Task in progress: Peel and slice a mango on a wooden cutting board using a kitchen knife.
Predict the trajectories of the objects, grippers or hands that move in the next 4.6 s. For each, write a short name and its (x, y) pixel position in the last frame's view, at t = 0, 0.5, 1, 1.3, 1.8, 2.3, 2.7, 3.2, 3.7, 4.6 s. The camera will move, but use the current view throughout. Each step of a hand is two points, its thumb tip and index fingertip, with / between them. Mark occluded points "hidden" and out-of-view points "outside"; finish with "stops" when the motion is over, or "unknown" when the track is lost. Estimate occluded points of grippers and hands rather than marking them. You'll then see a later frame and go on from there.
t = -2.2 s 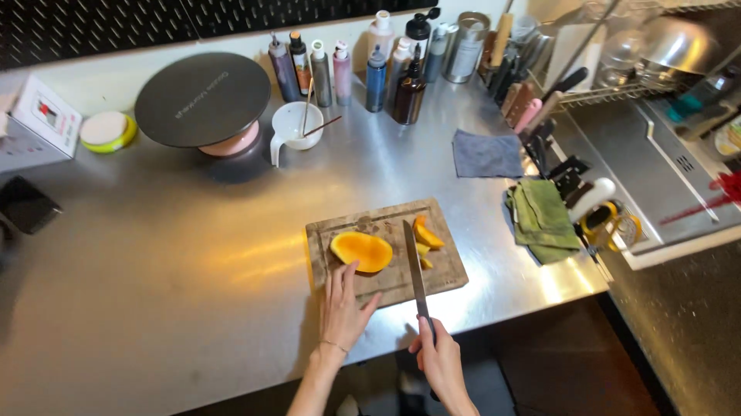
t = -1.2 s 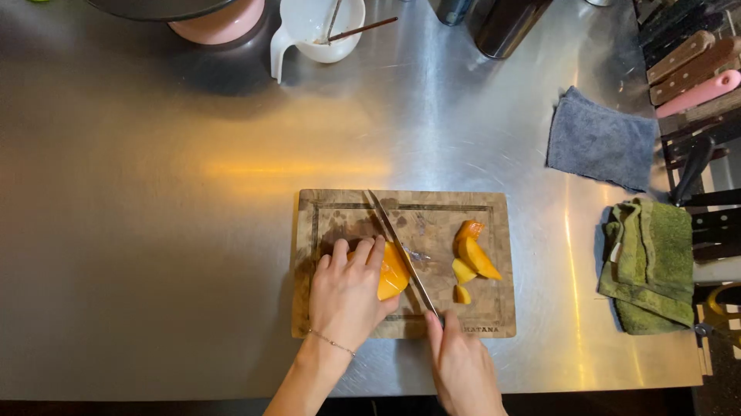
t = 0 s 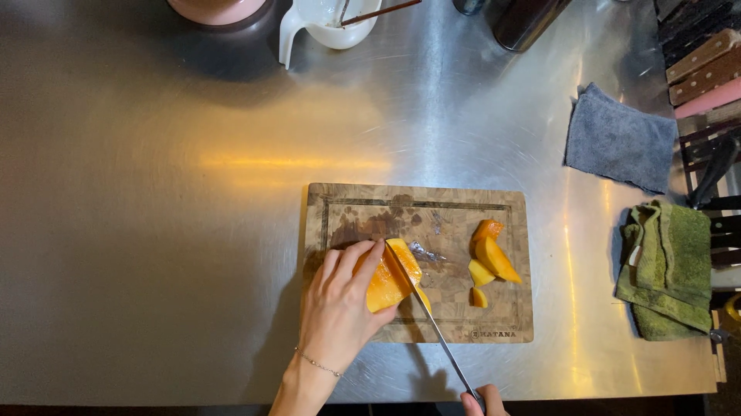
large kitchen knife with black handle: (438, 333) (442, 331) (437, 333) (412, 296) (416, 312) (419, 326) (404, 307) (406, 322) (407, 335) (366, 297)
mango half, cut down to a piece: (380, 277) (380, 277) (378, 275) (378, 277) (357, 273) (354, 280) (345, 281) (339, 283) stops
left hand: (394, 306)/(379, 242) (390, 306)/(375, 241) (388, 305)/(373, 246) (388, 306)/(371, 248) (388, 307)/(362, 241) (366, 306)/(346, 252) (363, 308)/(344, 252) (366, 310)/(344, 248) (339, 307)/(316, 261) (336, 306)/(318, 269)
right hand: (465, 394)/(476, 398) (471, 389)/(478, 399) (463, 393)/(473, 398) (434, 349)/(451, 352) unknown

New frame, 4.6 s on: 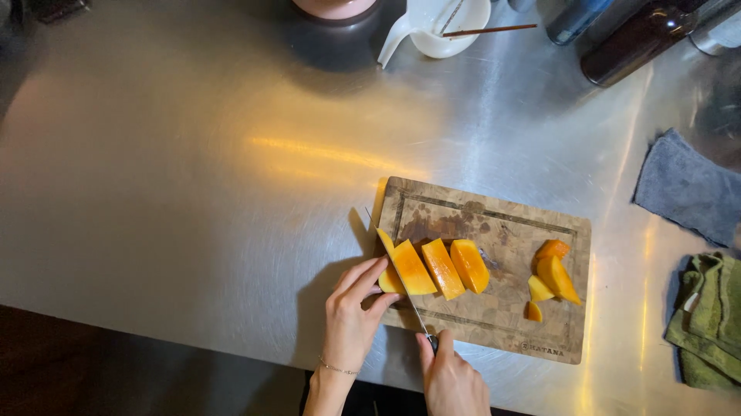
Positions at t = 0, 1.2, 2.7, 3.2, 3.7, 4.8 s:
large kitchen knife with black handle: (410, 298) (714, 394) outside outside outside outside
mango half, cut down to a piece: (411, 269) (460, 317) hidden (506, 353) outside hidden
small mango end piece: (389, 277) (546, 241) hidden (573, 273) stops
left hand: (396, 298)/(386, 259) (678, 316)/(656, 272) outside (483, 315)/(455, 266) (468, 303)/(488, 300) (547, 361)/(590, 404)
right hand: (422, 341)/(445, 351) outside outside outside outside outside

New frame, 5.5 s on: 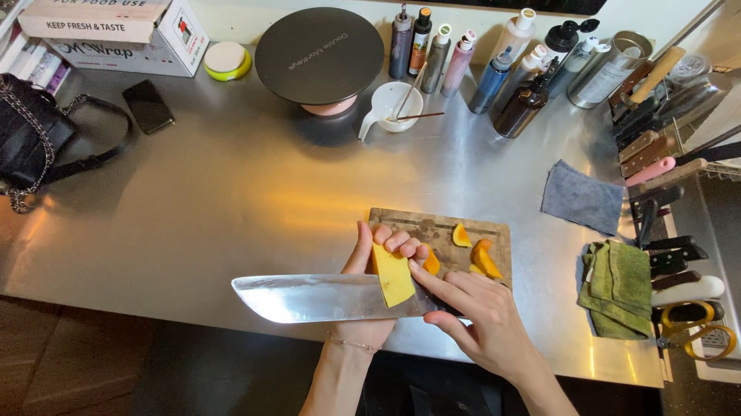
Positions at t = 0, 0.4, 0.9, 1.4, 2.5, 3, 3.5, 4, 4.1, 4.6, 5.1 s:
large kitchen knife with black handle: (359, 297) (354, 286) (354, 282) (352, 278) (404, 303) (443, 292) (435, 300) (435, 298) (435, 302) (426, 304) (511, 307)
mango half, cut down to a piece: (391, 273) (391, 277) (390, 295) (386, 306) (370, 333) (413, 260) (414, 257) (416, 257) (417, 256) (418, 257) hidden
rectangular mango slice: (416, 265) (416, 265) (416, 265) (416, 265) (416, 265) (443, 258) stops
rounded mango slice: (431, 262) (431, 262) (431, 262) (431, 262) (431, 262) (460, 257) stops
yellow mango peel strip: hidden hidden (407, 289) (411, 291) (414, 318) (447, 305) (441, 318) (440, 321) (439, 325) (430, 318) (493, 307)
left hand: (356, 221)/(377, 245) (316, 232)/(383, 259) (323, 244)/(387, 276) (321, 244)/(390, 286) (371, 344)/(369, 325) (416, 269)/(414, 251) (409, 269)/(413, 257) (405, 268)/(404, 257) (402, 268)/(404, 258) (405, 269)/(407, 260) (453, 276)/(435, 237)
right hand: (420, 317)/(413, 269) (422, 310)/(414, 264) (423, 310)/(417, 266) (424, 311)/(410, 272) (431, 334)/(421, 333) (462, 323)/(457, 322) (457, 336)/(454, 338) (457, 339)/(453, 340) (456, 343)/(452, 344) (445, 335)/(443, 338) (526, 316)/(503, 338)

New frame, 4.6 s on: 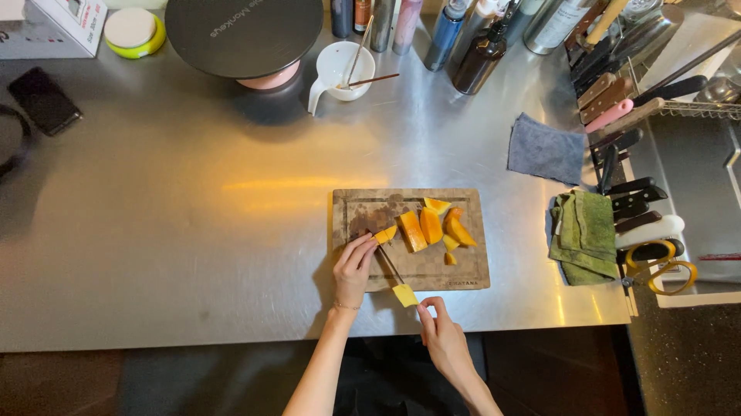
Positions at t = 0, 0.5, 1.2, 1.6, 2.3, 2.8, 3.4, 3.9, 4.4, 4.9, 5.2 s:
large kitchen knife with black handle: (399, 281) (482, 270) (366, 290) (354, 295) (353, 293) (350, 291) (346, 288) (357, 269) (373, 255) (382, 283) (410, 266)
mango half, cut down to a piece: (386, 235) hidden hidden hidden hidden hidden hidden hidden hidden (383, 245) (404, 224)
rectangular mango slice: (412, 231) (413, 226) (375, 249) (365, 255) (379, 266) (379, 278) (380, 318) (384, 313) (385, 296) (318, 276) (382, 242)
yellow mango peel strip: (405, 295) (468, 273) hidden hidden hidden hidden hidden hidden hidden (470, 282) (470, 282)
yellow mango peel strip: hidden hidden hidden hidden hidden hidden (397, 308) (405, 295) (411, 304) (390, 305) (412, 288)
left hand: (374, 249)/(374, 240) (422, 246)/(400, 210) (353, 221)/(366, 218) (338, 225)/(347, 228) (348, 222)/(360, 236) (298, 232)/(363, 262) (293, 249)/(374, 298) (365, 269)/(396, 260) (407, 318)/(394, 269) (333, 279)/(320, 262) (389, 250)/(387, 230)
right hand: (421, 309)/(420, 312) (496, 276)/(477, 302) (409, 309)/(400, 265) (403, 310)/(387, 273) (415, 314)/(402, 259) (417, 315)/(402, 264) (418, 312)/(398, 261) (425, 305)/(407, 261) (435, 298)/(434, 277) (410, 308)/(400, 301) (429, 294)/(423, 287)

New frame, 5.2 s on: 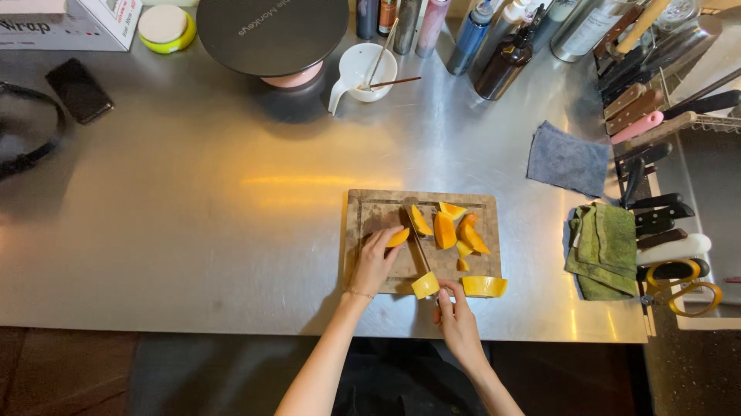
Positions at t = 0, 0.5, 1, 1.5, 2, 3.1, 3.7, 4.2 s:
large kitchen knife with black handle: (424, 263) (424, 274) (424, 273) (422, 275) (421, 283) (493, 242) (367, 265) (368, 265)
rounded mango slice: (445, 230) (445, 230) (445, 230) (445, 230) (445, 230) (439, 210) (372, 229) (378, 235)
yellow mango peel strip: (425, 285) (430, 303) (428, 303) (426, 303) (423, 305) (471, 268) stops
left hand: (403, 246)/(402, 226) (392, 245)/(395, 233) (392, 245)/(395, 233) (392, 244)/(390, 228) (386, 246)/(389, 234) (441, 229)/(429, 187) (329, 206)/(345, 212) (334, 205)/(356, 213)
right hand: (442, 292)/(436, 285) (449, 308)/(440, 304) (447, 308)/(439, 304) (446, 310)/(439, 306) (443, 316)/(436, 311) (521, 286)/(492, 279) (405, 289)/(403, 246) (413, 287)/(409, 241)

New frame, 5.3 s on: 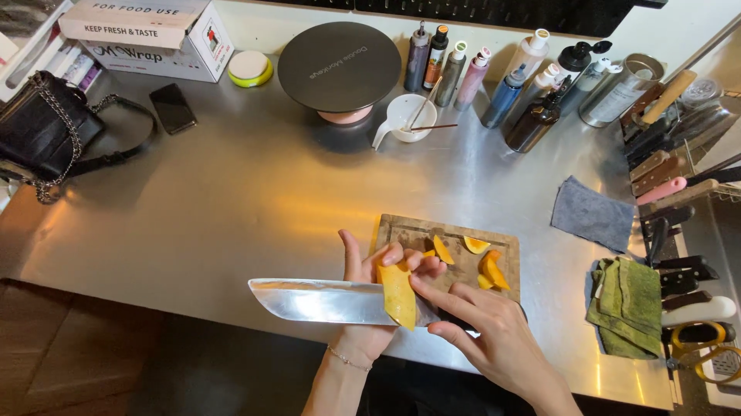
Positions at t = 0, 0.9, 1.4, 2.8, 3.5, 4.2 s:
large kitchen knife with black handle: (370, 304) (373, 296) (389, 294) (433, 320) (430, 312) (429, 320)
rounded mango slice: (395, 287) (386, 320) (394, 326) (414, 269) stops
yellow mango peel strip: hidden (402, 320) (411, 314) (438, 334) (435, 328) (434, 340)
left hand: (335, 233)/(383, 270) (321, 245)/(399, 299) (403, 325)/(399, 308) (403, 282)/(405, 267) (404, 282)/(409, 268) (399, 280)/(401, 268)
right hand: (428, 330)/(416, 287) (435, 325)/(416, 284) (439, 326)/(437, 292) (454, 345)/(448, 342) (448, 337)/(443, 340) (449, 350)/(442, 353)

